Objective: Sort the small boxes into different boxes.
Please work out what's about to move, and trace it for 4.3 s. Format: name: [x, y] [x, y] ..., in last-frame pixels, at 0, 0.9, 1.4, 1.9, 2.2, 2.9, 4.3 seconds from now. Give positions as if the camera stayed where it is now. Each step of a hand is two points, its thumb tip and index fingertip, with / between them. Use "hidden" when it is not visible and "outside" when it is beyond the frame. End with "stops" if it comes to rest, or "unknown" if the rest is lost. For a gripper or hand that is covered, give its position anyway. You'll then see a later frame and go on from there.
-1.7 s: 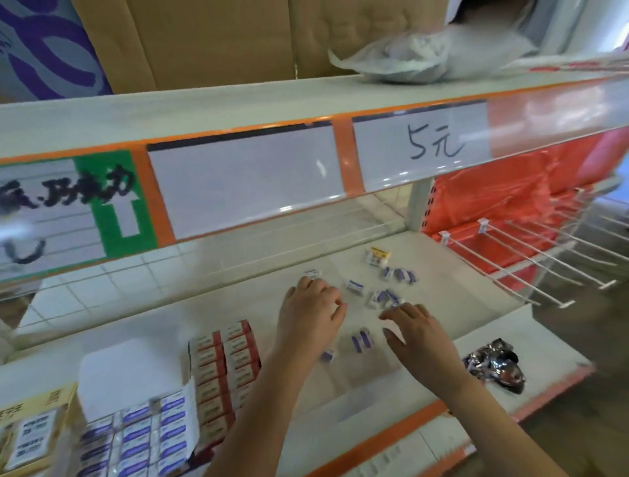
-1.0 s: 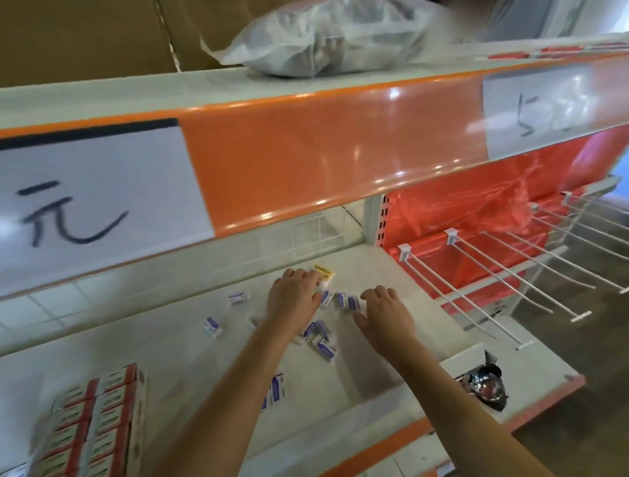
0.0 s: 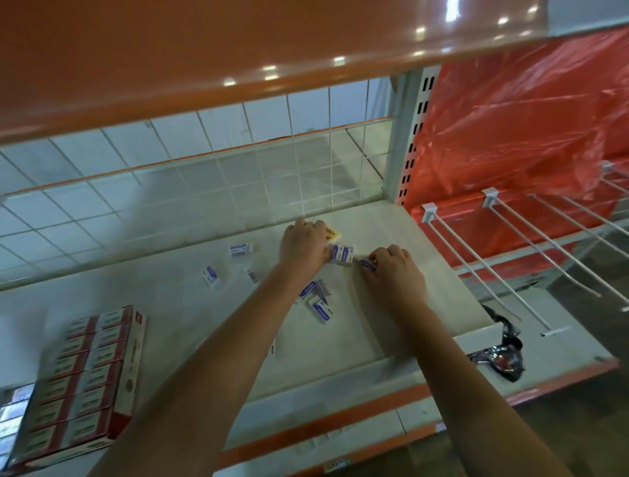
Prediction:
wrapped white and yellow eraser: [330, 235] [274, 250] [146, 335] outside outside outside outside
small blue and white eraser: [368, 264] [340, 285] [215, 335] [65, 382] [24, 384] [17, 393] hidden
left hand: [335, 242]/[321, 225] [270, 252]/[265, 255] [143, 334]/[150, 340] outside outside outside outside
right hand: [361, 257]/[372, 257] [330, 289]/[337, 277] [206, 344]/[209, 329] [46, 396]/[54, 370] outside/[13, 368] outside outside

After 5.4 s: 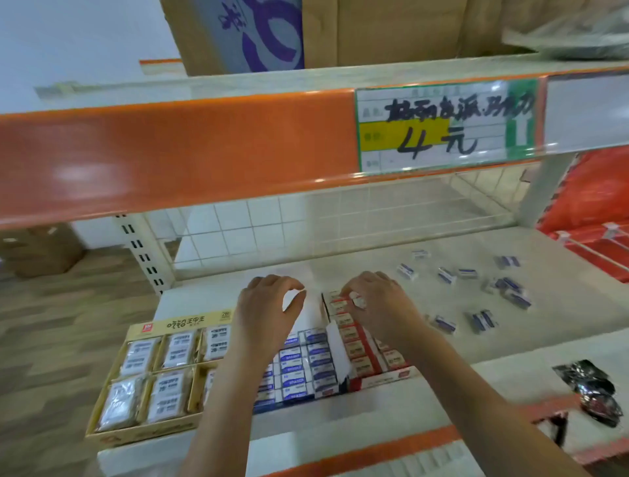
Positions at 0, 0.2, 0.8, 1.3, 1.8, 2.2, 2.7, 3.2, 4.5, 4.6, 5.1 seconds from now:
small blue and white eraser: [444, 325] [444, 325] [444, 325] [445, 325] [454, 328] [462, 328] [443, 309] [352, 333] [227, 361] [226, 362] [233, 363]
small blue and white eraser: [488, 319] [488, 319] [488, 319] [486, 319] [485, 321] [489, 318] [475, 302] [394, 320] [264, 360] stops
left hand: [301, 285]/[300, 279] [370, 278]/[368, 273] [452, 304]/[455, 291] [443, 315]/[447, 307] [454, 318]/[450, 311] [465, 321]/[456, 311] [443, 304]/[434, 291] [350, 337]/[344, 321] [219, 365]/[220, 346] [219, 366]/[220, 347] [224, 364]/[227, 344]
right hand: [341, 299]/[337, 288] [401, 294]/[397, 281] [499, 309]/[482, 297] [485, 308]/[480, 298] [485, 317]/[477, 307] [484, 316]/[477, 302] [464, 300]/[458, 294] [385, 322]/[369, 309] [263, 355]/[250, 344] [260, 355]/[248, 343] [259, 351]/[252, 340]

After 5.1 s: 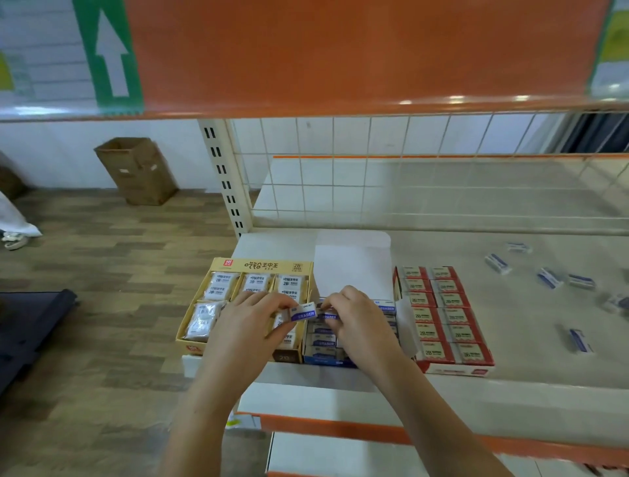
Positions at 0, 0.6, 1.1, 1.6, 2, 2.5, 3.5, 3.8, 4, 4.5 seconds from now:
small blue and white eraser: [303, 313] [336, 304] [355, 318] hidden hidden hidden hidden hidden hidden hidden
small blue and white eraser: [329, 315] [376, 329] [388, 349] hidden hidden hidden hidden hidden hidden hidden
small blue and white eraser: [549, 278] [549, 278] [549, 278] [549, 278] [549, 278] [549, 278] [555, 261] [526, 253] [456, 274] [346, 310]
small blue and white eraser: [581, 341] [581, 341] [581, 341] [581, 341] [581, 341] [581, 341] [590, 315] [566, 282] [509, 281] [398, 309]
left hand: [295, 312]/[299, 294] [332, 303]/[335, 283] [357, 311]/[357, 294] [354, 307]/[353, 291] [447, 280]/[440, 267] [579, 277]/[571, 270] [567, 257]/[559, 251] [538, 248]/[534, 230] [463, 273]/[458, 256] [351, 308]/[347, 289]
right hand: [325, 308]/[319, 297] [365, 320]/[358, 303] [377, 370]/[381, 357] [383, 341]/[380, 329] [499, 309]/[492, 293] [588, 336]/[588, 319] [596, 317]/[599, 313] [575, 288]/[573, 279] [518, 290]/[516, 279] [402, 303]/[393, 290]

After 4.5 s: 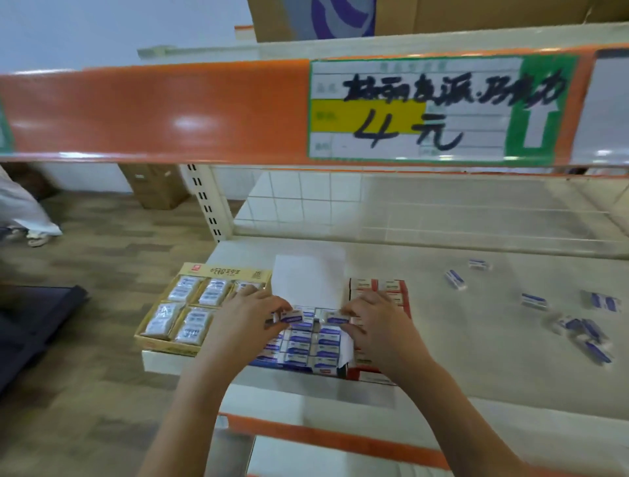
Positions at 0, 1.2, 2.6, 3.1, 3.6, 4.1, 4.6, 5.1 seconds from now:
small blue and white eraser: [291, 317] [281, 330] hidden hidden hidden hidden hidden hidden
small blue and white eraser: [534, 301] [534, 301] [534, 303] [529, 294] [426, 304] [305, 328] [304, 332] [300, 333]
small blue and white eraser: [597, 352] [597, 352] [593, 350] [598, 339] [482, 314] [341, 332] [331, 336] [325, 338]
left hand: [293, 315]/[294, 297] [277, 362]/[282, 344] [551, 301]/[553, 287] [547, 294]/[546, 286] [440, 288]/[436, 283] [301, 315]/[301, 306] [305, 322]/[300, 309] [304, 327]/[309, 309]
right hand: [337, 313]/[335, 300] [325, 316]/[326, 308] [592, 345]/[596, 340] [593, 345]/[603, 340] [482, 319]/[484, 311] [338, 326]/[339, 315] [328, 329]/[329, 315] [323, 328]/[325, 316]

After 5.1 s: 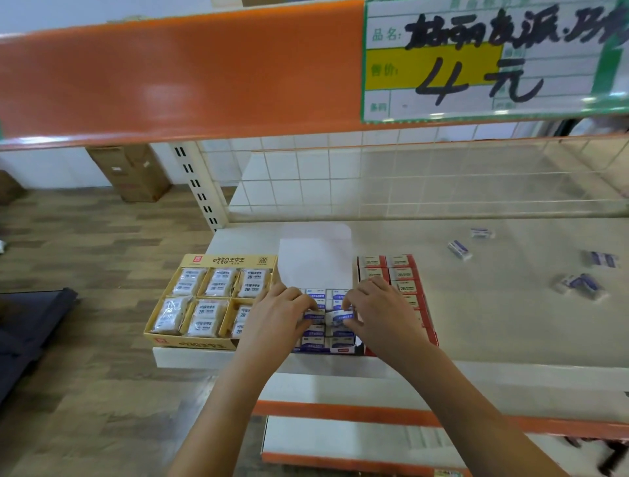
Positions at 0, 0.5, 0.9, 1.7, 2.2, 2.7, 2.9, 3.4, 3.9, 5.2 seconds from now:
small blue and white eraser: [460, 250] [460, 250] [460, 250] [466, 249] [461, 243] [384, 280] [332, 305] [285, 330] [288, 327] hidden
small blue and white eraser: [567, 283] [567, 283] [567, 283] [568, 280] [544, 269] [435, 277] [383, 298] [322, 332] [313, 332] hidden
left hand: [318, 309]/[320, 290] [333, 304]/[332, 292] [447, 261]/[443, 251] [467, 242]/[474, 242] [472, 243]/[467, 239] [389, 268]/[384, 264] [333, 296]/[332, 292] [290, 324]/[286, 311] [298, 321]/[297, 302] [401, 277]/[394, 268]
right hand: [338, 308]/[338, 297] [341, 305]/[344, 287] [473, 279]/[468, 264] [570, 276]/[556, 268] [541, 267]/[537, 256] [435, 276]/[432, 265] [378, 296]/[371, 281] [317, 327]/[315, 313] [313, 329]/[310, 314] [412, 301]/[414, 287]

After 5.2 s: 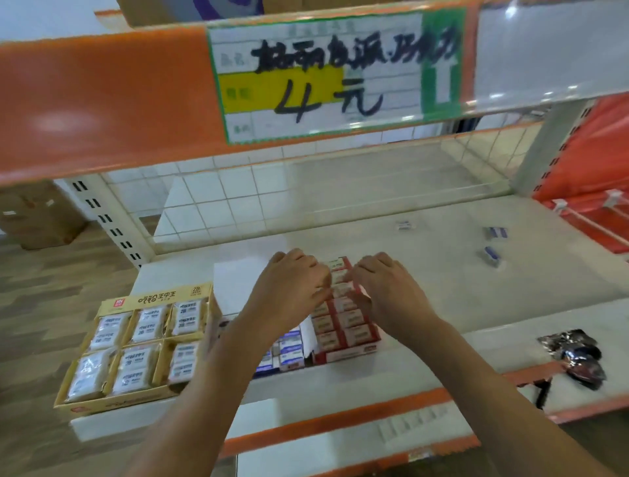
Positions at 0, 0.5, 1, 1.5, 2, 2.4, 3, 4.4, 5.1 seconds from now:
small blue and white eraser: [405, 225] [408, 224] [410, 222] [416, 221] [328, 261] [253, 335] [242, 367] hidden hidden
small blue and white eraser: [491, 256] [491, 251] [492, 247] [479, 248] [398, 270] [304, 331] [289, 345] hidden hidden
left hand: [337, 280]/[330, 272] [427, 226]/[421, 224] [415, 219]/[405, 221] [421, 226]/[421, 219] [338, 264]/[339, 259] [251, 323]/[250, 318] [236, 348]/[233, 340] [468, 253]/[458, 248] [483, 225]/[497, 224]
right hand: [352, 300]/[351, 286] [479, 254]/[473, 246] [488, 246]/[485, 245] [477, 241]/[466, 235] [391, 276]/[399, 264] [300, 334]/[302, 318] [280, 343]/[285, 326] [478, 258]/[475, 249] [502, 228]/[501, 224]

